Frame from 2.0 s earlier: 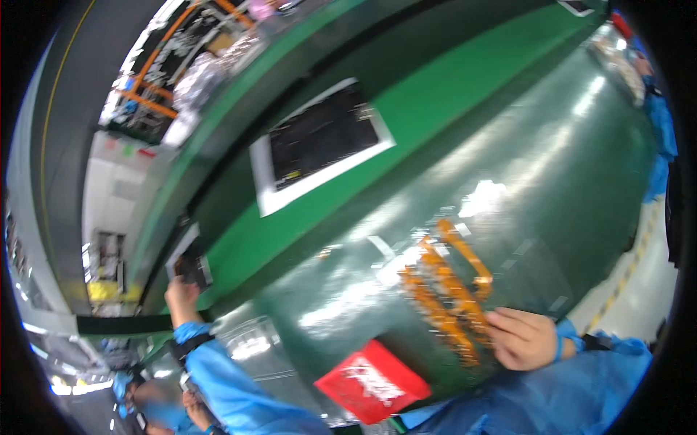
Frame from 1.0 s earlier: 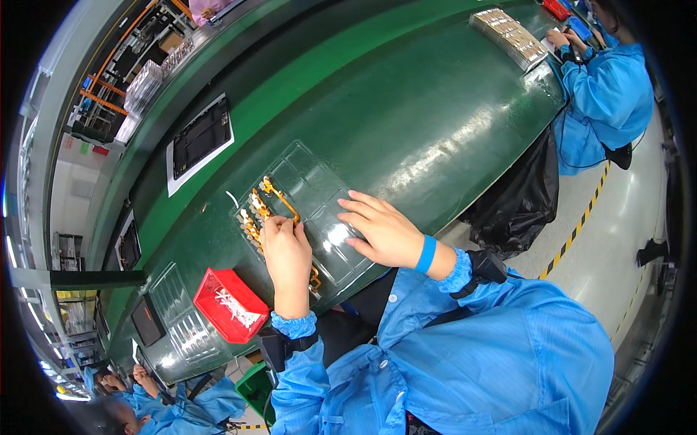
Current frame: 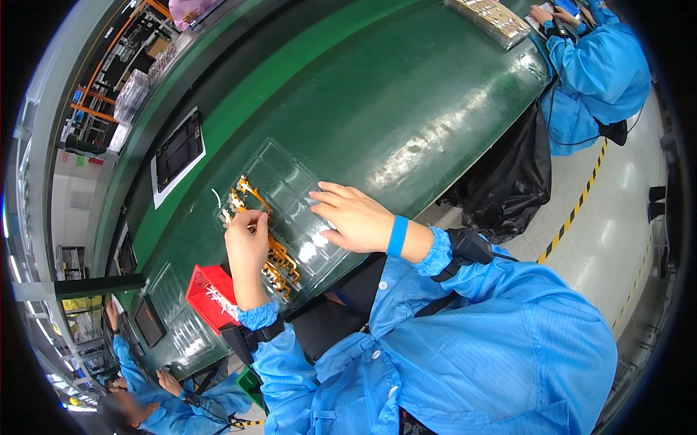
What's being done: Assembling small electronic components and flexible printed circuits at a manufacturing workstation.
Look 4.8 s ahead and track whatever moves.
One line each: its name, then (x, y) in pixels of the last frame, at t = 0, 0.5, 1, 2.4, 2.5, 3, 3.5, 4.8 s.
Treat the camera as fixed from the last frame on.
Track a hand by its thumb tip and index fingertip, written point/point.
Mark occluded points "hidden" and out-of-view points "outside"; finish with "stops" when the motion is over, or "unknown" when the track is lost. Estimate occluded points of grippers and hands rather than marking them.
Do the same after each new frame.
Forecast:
orange flexible circuit cable: hidden hidden hidden (267, 257) (267, 263) (275, 254) (271, 305) (292, 314)
left hand: (261, 216)/(258, 216) (273, 214)/(265, 215) (248, 188)/(239, 188) (253, 230)/(251, 224) (257, 232)/(254, 226) (287, 277)/(284, 273) (258, 305)/(246, 288) (282, 343)/(270, 348)
right hand: (327, 233)/(316, 208) (328, 232)/(315, 208) (331, 232)/(320, 209) (303, 221)/(282, 213) (304, 220)/(283, 215) (300, 214)/(276, 206) (286, 308)/(287, 310) (283, 340)/(279, 337)

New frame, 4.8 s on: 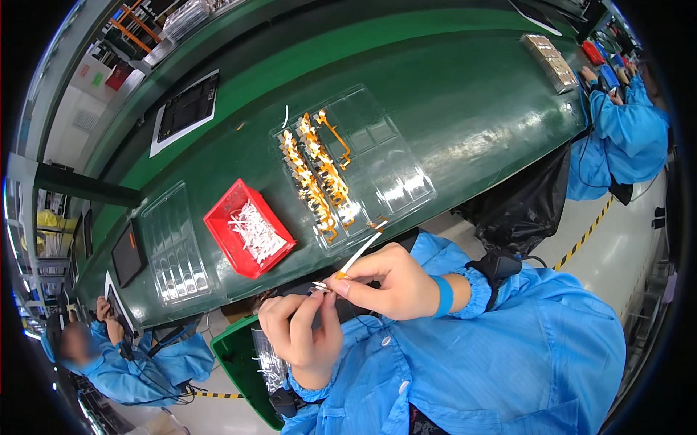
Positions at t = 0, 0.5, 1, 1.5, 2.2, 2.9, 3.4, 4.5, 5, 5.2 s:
orange flexible circuit cable: (355, 258) (352, 262) (351, 265) (322, 297) (327, 301) (319, 298) (310, 307) (323, 330) (313, 342) (308, 339)
left hand: (327, 294)/(317, 296) (324, 293)/(320, 299) (219, 348)/(220, 348) (296, 340)/(287, 336) (309, 333)/(300, 334) (309, 329)/(306, 335) (273, 368)/(272, 372) (322, 349)/(318, 339) (293, 357)/(290, 351) (315, 361)/(306, 352)
right hand: (339, 287)/(328, 285) (341, 290)/(330, 292) (344, 293)/(332, 294) (323, 333)/(322, 333) unknown

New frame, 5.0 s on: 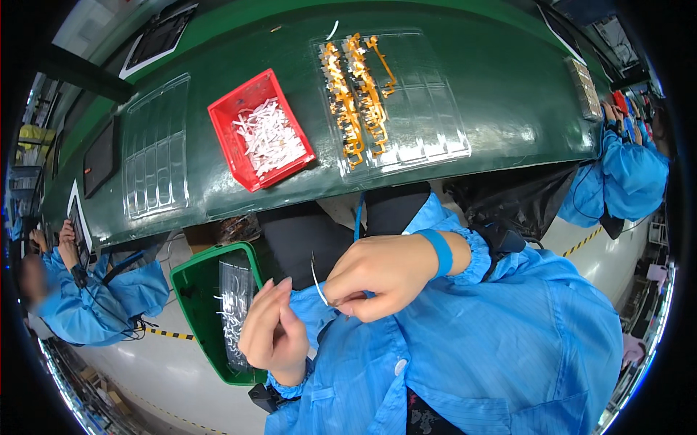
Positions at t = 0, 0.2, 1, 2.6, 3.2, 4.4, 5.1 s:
orange flexible circuit cable: (317, 283) (309, 278) (295, 297) (297, 288) (285, 295) (297, 284) (298, 279)
left hand: (286, 300)/(283, 291) (313, 308)/(305, 294) (241, 348)/(243, 357) (297, 292)/(292, 291) (202, 331)/(200, 328) (289, 294)/(292, 291) (285, 288)/(291, 284)
right hand: (349, 314)/(358, 304) (342, 315)/(349, 304) (334, 317)/(343, 309) (312, 295)/(307, 291) (307, 297)/(303, 299) (307, 298)/(313, 293) (309, 295)/(312, 293)

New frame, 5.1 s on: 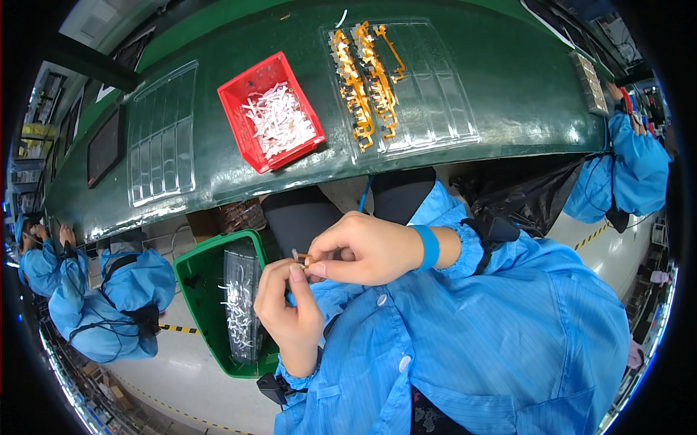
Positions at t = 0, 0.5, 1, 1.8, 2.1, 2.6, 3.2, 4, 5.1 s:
orange flexible circuit cable: (308, 261) (308, 268) (313, 278) (308, 238) (277, 233) (276, 214) (136, 165) (144, 165) hidden
left hand: (294, 271)/(300, 267) (299, 274)/(296, 262) (309, 280)/(307, 270) (241, 331)/(243, 339) (251, 280)/(274, 246) (249, 229)/(252, 213) (125, 161)/(125, 151) (131, 160)/(127, 153) (379, 55)/(375, 58)
right hand: (320, 276)/(322, 276) (328, 278)/(322, 271) (341, 282)/(332, 272) (318, 249)/(309, 243) (284, 239)/(276, 234) (279, 217)/(274, 212) (292, 234)/(285, 233) (341, 224)/(339, 226) (427, 113)/(429, 88)

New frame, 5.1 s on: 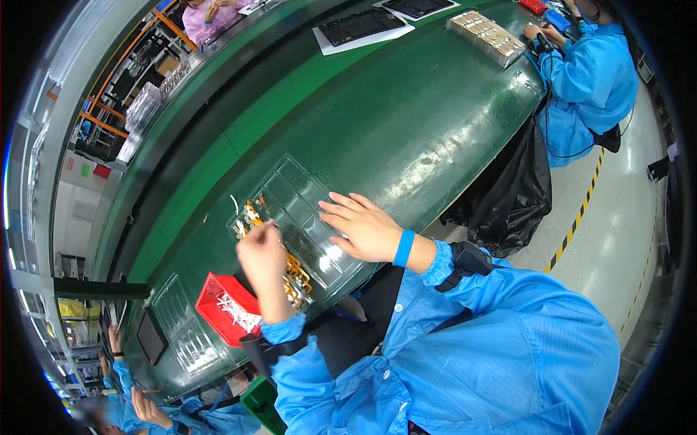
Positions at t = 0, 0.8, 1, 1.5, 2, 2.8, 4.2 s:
orange flexible circuit cable: (265, 214) (290, 355) (289, 384) (296, 386) (303, 380) (282, 395) (285, 403)
left hand: (268, 228)/(271, 227) (277, 386)/(284, 375) (282, 406)/(289, 399) (303, 389)/(287, 386) (309, 380)/(305, 383) (296, 422)/(287, 424) (300, 429)/(286, 428)
right hand: (335, 240)/(326, 217) (311, 319)/(301, 331) (315, 357)/(309, 356) (308, 378)/(297, 372) (312, 378)/(301, 372) (288, 388)/(282, 387) (294, 396)/(290, 395)

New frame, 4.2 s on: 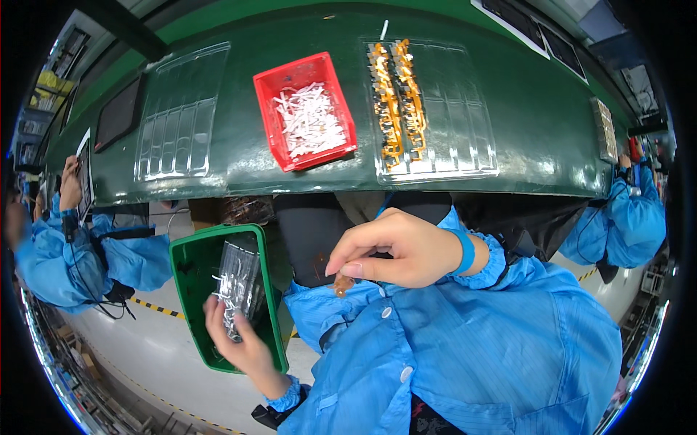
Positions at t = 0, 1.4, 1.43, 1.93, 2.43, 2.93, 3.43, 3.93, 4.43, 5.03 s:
orange flexible circuit cable: (339, 281) (350, 263) (351, 263) (335, 271) (341, 298) (346, 262) (348, 270) (361, 271) (359, 257) (345, 266)
left hand: (249, 323)/(226, 312) (336, 288)/(338, 277) (335, 289)/(337, 278) (240, 335)/(233, 341) (318, 305)/(330, 264) (343, 280)/(346, 276) (337, 262)/(333, 273) (343, 258)/(340, 261) (349, 267)/(354, 258) (216, 317)/(217, 320)
right hand: (348, 275)/(334, 271) (365, 293)/(357, 288) (365, 293)/(357, 289) (373, 288)/(350, 284) (386, 296)/(361, 295) (366, 282)/(360, 273) (363, 272)/(367, 275) (374, 271)/(371, 274) (378, 268)/(370, 268) (369, 268)/(356, 271)

